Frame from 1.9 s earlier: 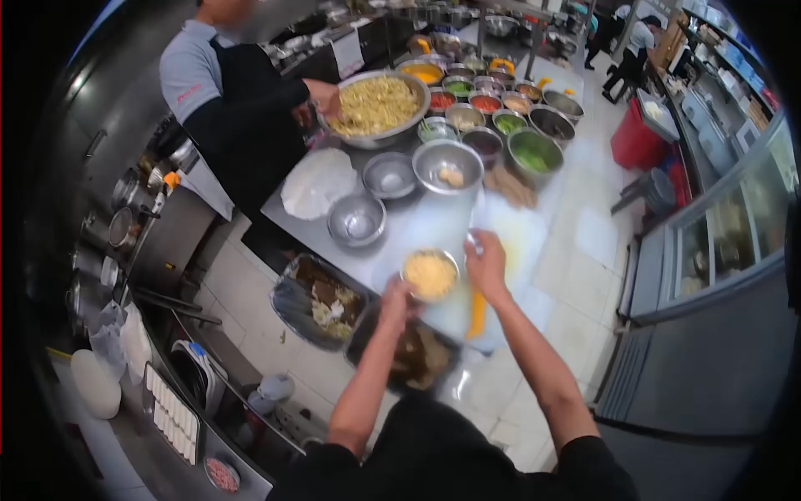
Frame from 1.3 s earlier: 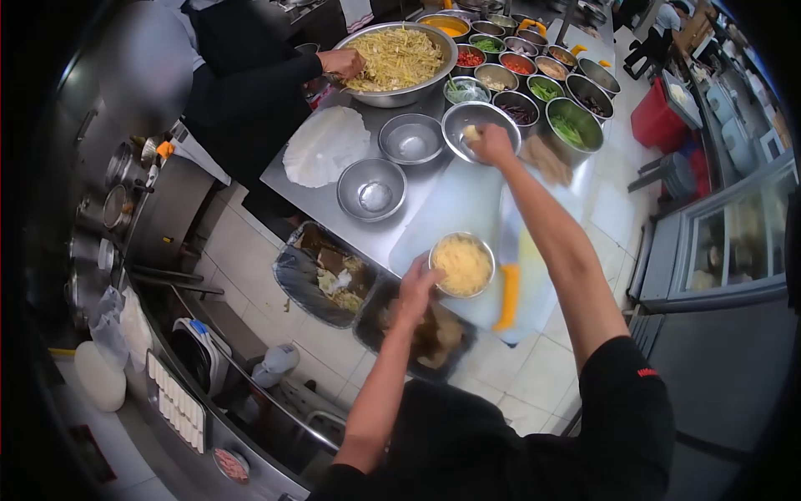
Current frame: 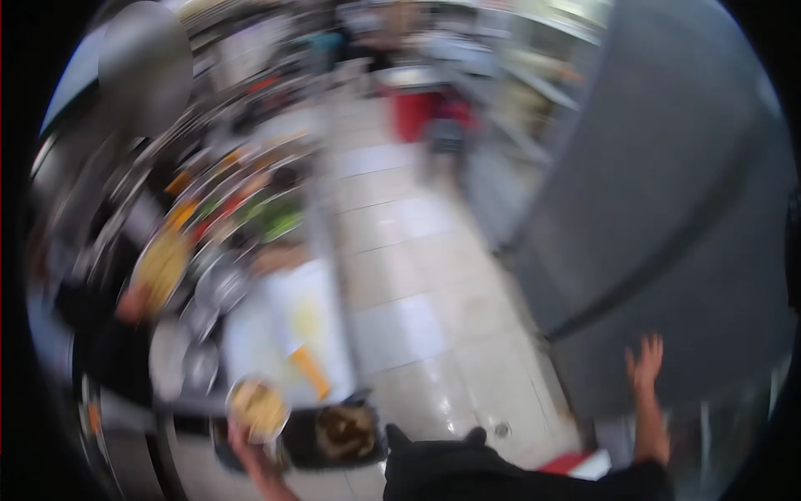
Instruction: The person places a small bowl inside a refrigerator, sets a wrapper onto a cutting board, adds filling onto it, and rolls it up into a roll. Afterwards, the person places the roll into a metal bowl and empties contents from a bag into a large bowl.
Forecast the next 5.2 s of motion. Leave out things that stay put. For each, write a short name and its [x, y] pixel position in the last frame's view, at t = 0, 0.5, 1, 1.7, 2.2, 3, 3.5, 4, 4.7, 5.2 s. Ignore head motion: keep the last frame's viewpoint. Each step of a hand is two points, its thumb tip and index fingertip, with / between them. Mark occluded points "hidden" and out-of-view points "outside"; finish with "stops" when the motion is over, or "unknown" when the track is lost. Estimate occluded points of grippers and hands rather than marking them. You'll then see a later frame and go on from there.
small steel bowl of shredded ginger: [258, 410] [517, 370] [610, 365] [683, 416] hidden hidden hidden hidden hidden hidden
peeled ginger chunks: [332, 389] [511, 386] [629, 357] [697, 410] hidden hidden hidden hidden hidden hidden
large knife with yellow handle: [298, 351] [298, 351] [298, 351] [298, 351] [298, 351] [298, 351] [298, 351] [298, 351] [298, 351] [284, 325]
left hand: [244, 425]/[244, 404] [513, 376]/[496, 362] [611, 351]/[605, 353] [686, 399]/[684, 405] unknown

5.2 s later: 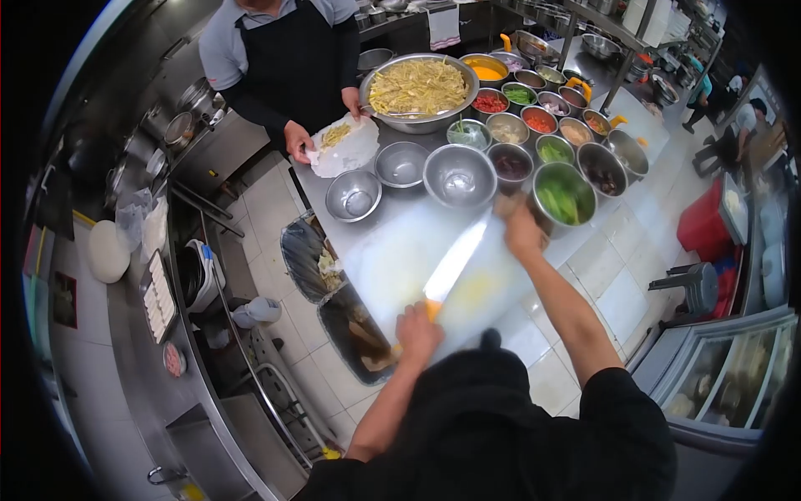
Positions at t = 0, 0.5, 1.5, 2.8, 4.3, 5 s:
large knife with yellow handle: [448, 273] [367, 343] [439, 208] [518, 144] [653, 135] [646, 146]
brown cloth: [516, 210] [495, 234] [458, 266] [504, 230] stops
left hand: [430, 324]/[422, 310] [386, 422]/[379, 420] [441, 295]/[425, 284] [532, 239]/[515, 207] [675, 122]/[673, 139] [732, 186]/[718, 185]
right hand: [508, 223]/[516, 212] [495, 243]/[490, 221] [445, 290]/[434, 273] [584, 214]/[584, 215] [633, 251]/[632, 252] [531, 282]/[535, 283]

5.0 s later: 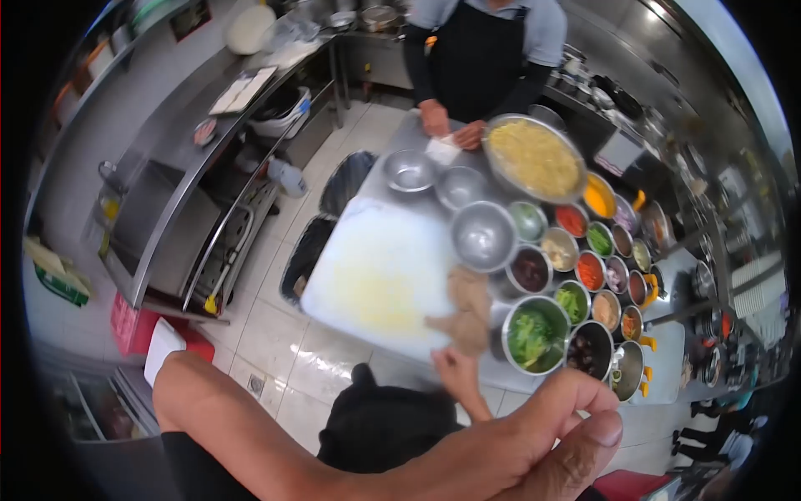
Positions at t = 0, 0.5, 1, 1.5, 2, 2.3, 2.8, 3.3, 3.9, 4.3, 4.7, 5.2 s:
thin white spring roll wrapper: hidden hidden hidden hidden hidden hidden [286, 26] [303, 31] [307, 27] [303, 12] outside [290, 77]
left hand: [615, 429]/[617, 426] [187, 272]/[184, 217] [255, 355]/[251, 356] [191, 269]/[190, 270] [215, 164]/[220, 168] [222, 130]/[224, 134] [276, 57]/[274, 58] [316, 43]/[311, 41] [309, 33]/[307, 37] [299, 8]/[304, 11] [319, 12]/[326, 10] [303, 100]/[309, 104]
right hand: [433, 353]/[437, 360] [383, 287]/[390, 289] [334, 235]/[342, 226] [329, 227]/[340, 220] [334, 227]/[344, 221] [321, 171]/[324, 169] [300, 141]/[303, 144] [312, 162]/[314, 167] [316, 158]/[318, 163] [313, 161]/[315, 166] [321, 55]/[334, 54] [306, 108]/[306, 114]

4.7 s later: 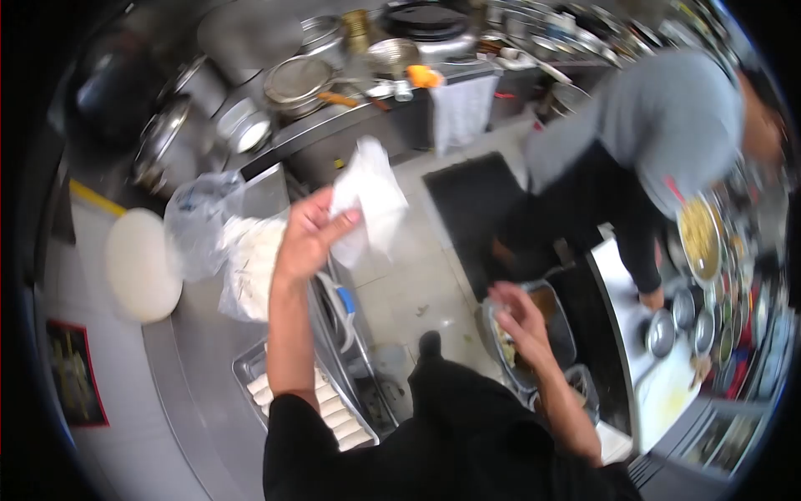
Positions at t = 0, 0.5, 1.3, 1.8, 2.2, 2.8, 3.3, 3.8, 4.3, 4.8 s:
thin white spring roll wrapper: [368, 203] [615, 428] [639, 473] [644, 486] [654, 490] [694, 439] [672, 400] stops
left hand: [357, 214]/[363, 191] [585, 409]/[590, 402] [629, 454]/[626, 451] [655, 478]/[648, 478] [661, 482]/[658, 480] [696, 429]/[694, 424] [655, 418]/[651, 417] [655, 424]/[655, 426] stops
right hand: [493, 317]/[499, 288] [604, 411]/[594, 410] [631, 478]/[627, 475] [632, 479]/[622, 471] [648, 485]/[640, 473] [699, 432]/[701, 420] [676, 406]/[679, 394] [681, 398]/[682, 388] [683, 399]/[685, 387] [717, 375]/[721, 364]

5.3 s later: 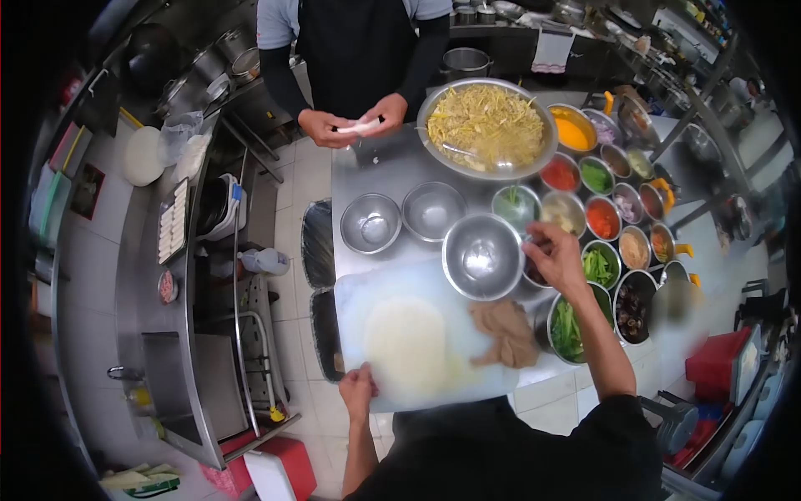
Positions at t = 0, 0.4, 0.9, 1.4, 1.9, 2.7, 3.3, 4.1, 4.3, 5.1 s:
left hand: [365, 364]/[371, 376] [364, 363]/[370, 377] [354, 356]/[367, 375] stops
right hand: [522, 252]/[527, 233] [458, 345]/[454, 326] [541, 144]/[541, 114] [532, 144]/[525, 114] [532, 143]/[524, 114] [530, 146]/[522, 121] [528, 145]/[520, 118] [531, 136]/[521, 124] stops

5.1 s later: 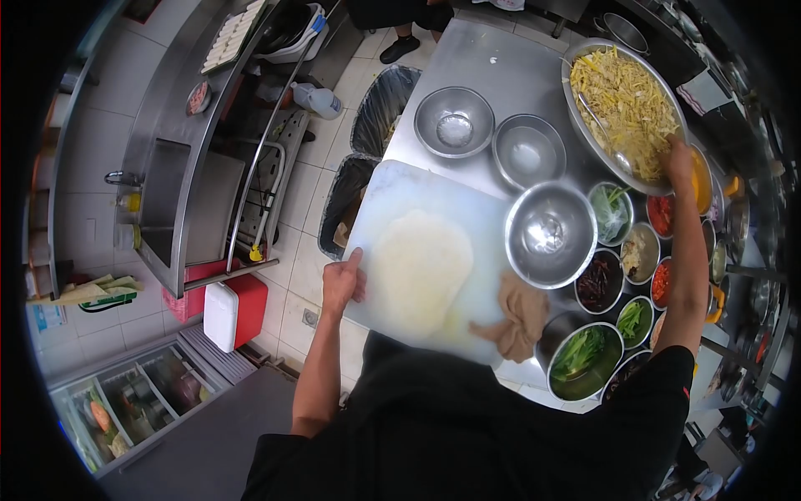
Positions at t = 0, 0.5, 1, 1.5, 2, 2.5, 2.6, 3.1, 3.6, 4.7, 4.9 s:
thin white spring roll wrapper: [421, 269] [421, 269] [421, 269] [421, 269] [421, 269] [421, 269] [421, 265] [393, 238] [417, 315] [398, 274] [403, 277]
left hand: [358, 249]/[361, 280] [358, 249]/[361, 280] [357, 251]/[361, 280] [357, 251]/[361, 280] [358, 249]/[361, 280] [369, 262]/[362, 281] [372, 267]/[364, 283] [386, 280]/[382, 268] [400, 286]/[395, 280] [380, 236]/[373, 220] [404, 232]/[399, 210]

